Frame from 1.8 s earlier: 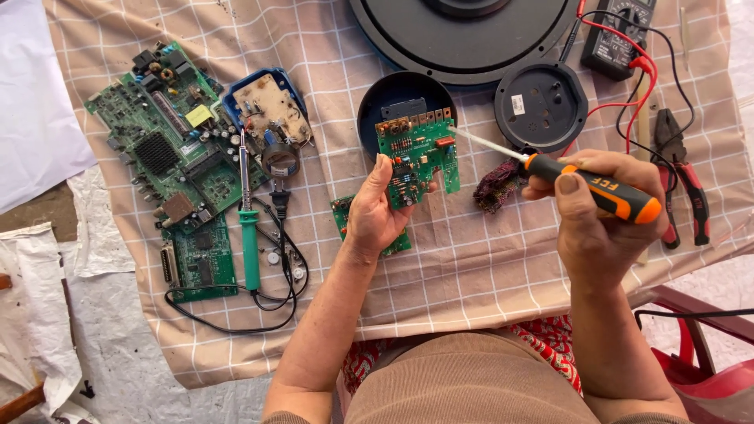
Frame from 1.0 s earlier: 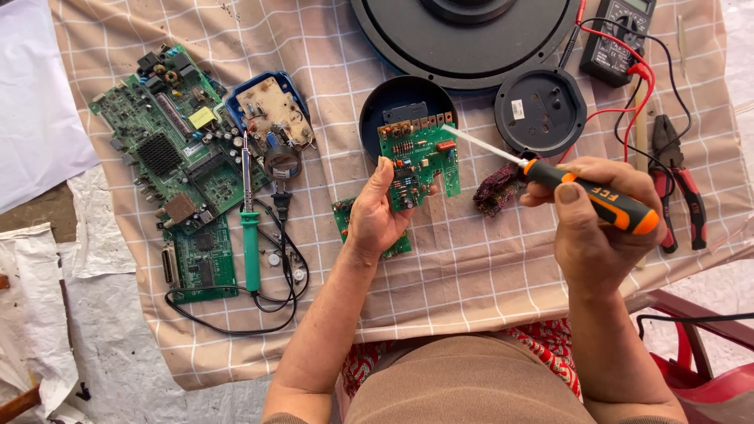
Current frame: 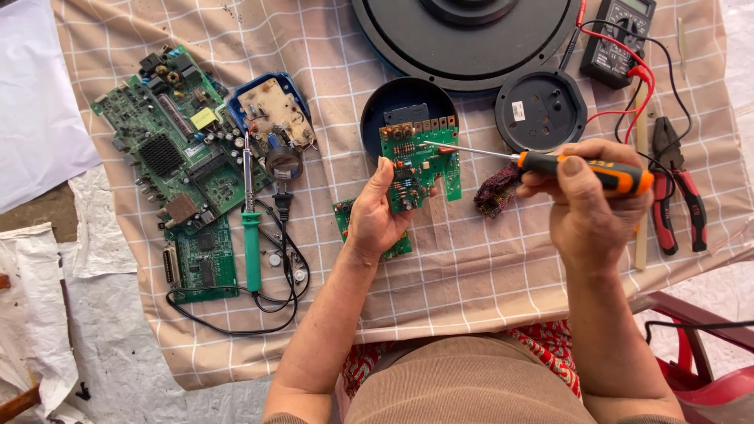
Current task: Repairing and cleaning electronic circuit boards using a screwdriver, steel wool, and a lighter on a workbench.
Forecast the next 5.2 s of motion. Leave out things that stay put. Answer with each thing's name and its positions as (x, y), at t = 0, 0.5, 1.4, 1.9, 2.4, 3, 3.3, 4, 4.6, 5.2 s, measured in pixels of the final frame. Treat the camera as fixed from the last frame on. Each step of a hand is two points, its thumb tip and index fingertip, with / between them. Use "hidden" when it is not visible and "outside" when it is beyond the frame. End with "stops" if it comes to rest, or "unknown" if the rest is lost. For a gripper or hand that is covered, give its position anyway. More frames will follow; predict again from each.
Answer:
orange and black screwdriver: (536, 163) (527, 145) (501, 173) (478, 197) (494, 186) (505, 180) (509, 188) (504, 193) (572, 179) (518, 193)
right hand: (568, 161)/(571, 156) (562, 133)/(567, 136) (524, 181)/(539, 167) (494, 210)/(511, 197) (511, 204)/(532, 193) (519, 197)/(539, 188) (527, 201)/(547, 193) (518, 206)/(539, 200) (606, 193)/(625, 181) (543, 207)/(561, 198)

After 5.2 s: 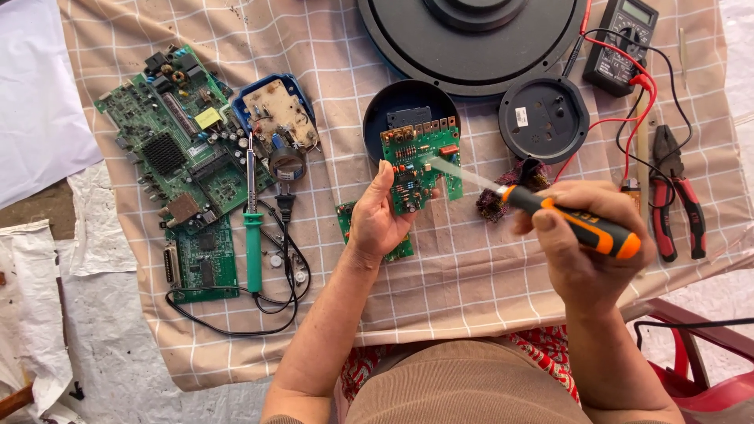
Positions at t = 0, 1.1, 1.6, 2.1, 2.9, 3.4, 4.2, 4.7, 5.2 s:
notched green circuit board: (421, 160) (419, 160) (419, 159) (421, 159) (421, 160) (422, 161) (424, 165) (469, 245) (483, 240)
orange and black screwdriver: (522, 199) (500, 213) (503, 215) (498, 223) (496, 222) (489, 222) (574, 237) (528, 236) (554, 239)
left hand: (386, 166)/(413, 150) (386, 165)/(413, 148) (385, 164)/(412, 149) (386, 164)/(412, 149) (387, 166)/(411, 151) (387, 164)/(413, 148) (387, 166)/(419, 153) (455, 196)/(470, 183) (439, 221)/(510, 224)
right hand: (546, 213)/(564, 204) (514, 227)/(532, 217) (517, 225)/(533, 217) (515, 231)/(533, 220) (515, 234)/(529, 222) (500, 232)/(517, 222) (635, 228)/(638, 221) (510, 194)/(493, 159) (536, 183)/(531, 187)

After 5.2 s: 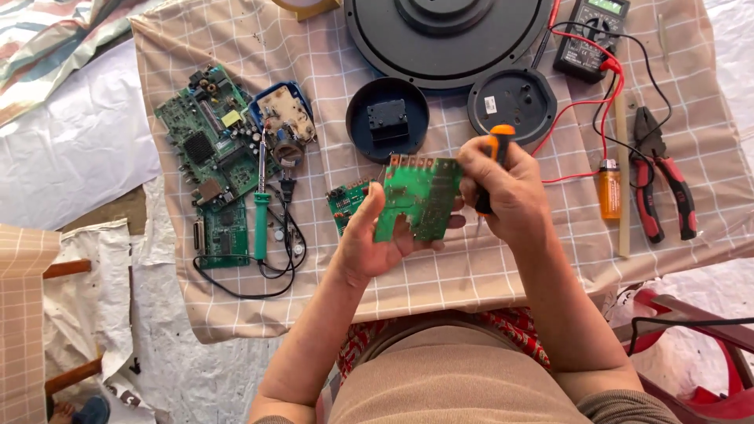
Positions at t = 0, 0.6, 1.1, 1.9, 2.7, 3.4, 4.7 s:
notched green circuit board: (418, 197) (399, 164) (389, 158) (412, 159) (417, 162) (403, 157) (381, 146)
orange and black screwdriver: (484, 198) (489, 220) (468, 228) (460, 223) (463, 213) (487, 206) (493, 212)
left hand: (374, 177)/(438, 182) (351, 161)/(427, 148) (339, 159)/(415, 139) (359, 153)/(430, 145) (369, 153)/(441, 148) (352, 155)/(421, 144) (329, 151)/(396, 131)
right hand: (462, 147)/(463, 153) (503, 257)/(520, 228) (481, 265)/(490, 240) (467, 259)/(484, 237) (461, 247)/(481, 225) (489, 241)/(509, 220) (498, 242)/(518, 224)

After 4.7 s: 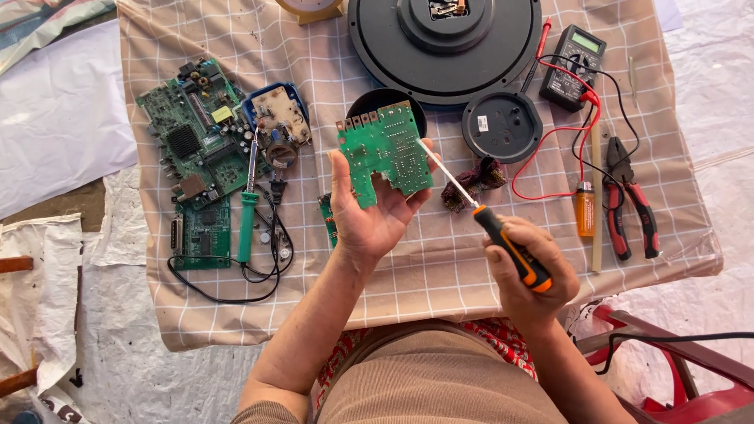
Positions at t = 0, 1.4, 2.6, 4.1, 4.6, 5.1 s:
notched green circuit board: (384, 151) (373, 149) (371, 142) (340, 156) (353, 162) (391, 175)
orange and black screwdriver: (487, 220) (457, 244) (458, 229) (424, 180) (411, 166) (411, 166)
left hand: (333, 151)/(399, 138) (323, 150)/(389, 135) (318, 144)/(388, 130) (297, 169)/(346, 137) (319, 187)/(358, 144) (368, 209)/(403, 161)
right hand: (490, 249)/(509, 232) (481, 276)/(495, 259) (486, 262)/(495, 243) (431, 215)/(446, 194) (435, 202)/(436, 191) (403, 213)/(408, 202)

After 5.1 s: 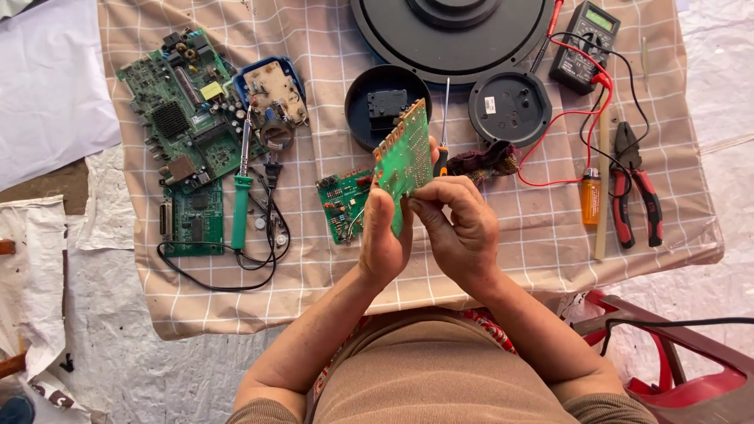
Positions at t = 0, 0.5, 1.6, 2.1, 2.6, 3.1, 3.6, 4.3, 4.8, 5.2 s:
notched green circuit board: (402, 159) (406, 158) (393, 157) (420, 167) (406, 161) (415, 164) (339, 147) (339, 155) (357, 156) (360, 158)
orange lighter: (590, 198) (590, 198) (590, 198) (590, 198) (590, 198) (590, 198) (590, 198) (590, 198) (583, 182) (536, 198)
left hand: (377, 195)/(413, 143) (359, 182)/(413, 141) (362, 189)/(399, 135) (391, 202)/(413, 143) (361, 162)/(424, 144) (385, 180)/(421, 147) (291, 152)/(341, 127) (291, 160)/(353, 129) (318, 165)/(368, 130) (320, 159)/(372, 136)
right hand: (412, 200)/(418, 188) (446, 199)/(449, 199) (414, 213)/(422, 197) (427, 204)/(428, 209) (460, 192)/(450, 197) (423, 200)/(425, 201) (427, 184)/(446, 159) (580, 187)/(589, 168) (569, 191)/(594, 170) (536, 182)/(540, 168)

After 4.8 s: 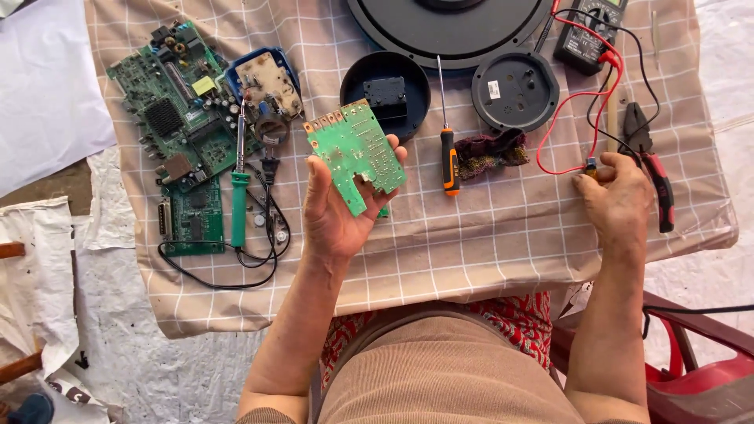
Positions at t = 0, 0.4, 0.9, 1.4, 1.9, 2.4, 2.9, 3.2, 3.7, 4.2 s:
notched green circuit board: (355, 152) (357, 153) (356, 161) (363, 159) (379, 162) (386, 163) stops
orange lighter: (591, 171) (572, 203) (466, 203) (443, 222) (433, 228) (423, 221) (421, 220) (429, 216) (423, 223) (416, 222)
left hand: (313, 163)/(365, 123) (316, 157)/(369, 130) (318, 166)/(365, 137) (341, 184)/(363, 130) (370, 203)/(369, 130) (381, 207)/(376, 130) stops
right hand: (576, 178)/(602, 156) (542, 171)/(545, 157) (442, 211)/(431, 183) (429, 219)/(427, 196) (422, 181)/(420, 226) (418, 177)/(412, 222) (424, 175)/(407, 229) (433, 177)/(422, 224) (423, 179)/(414, 226) (419, 176)/(410, 224)

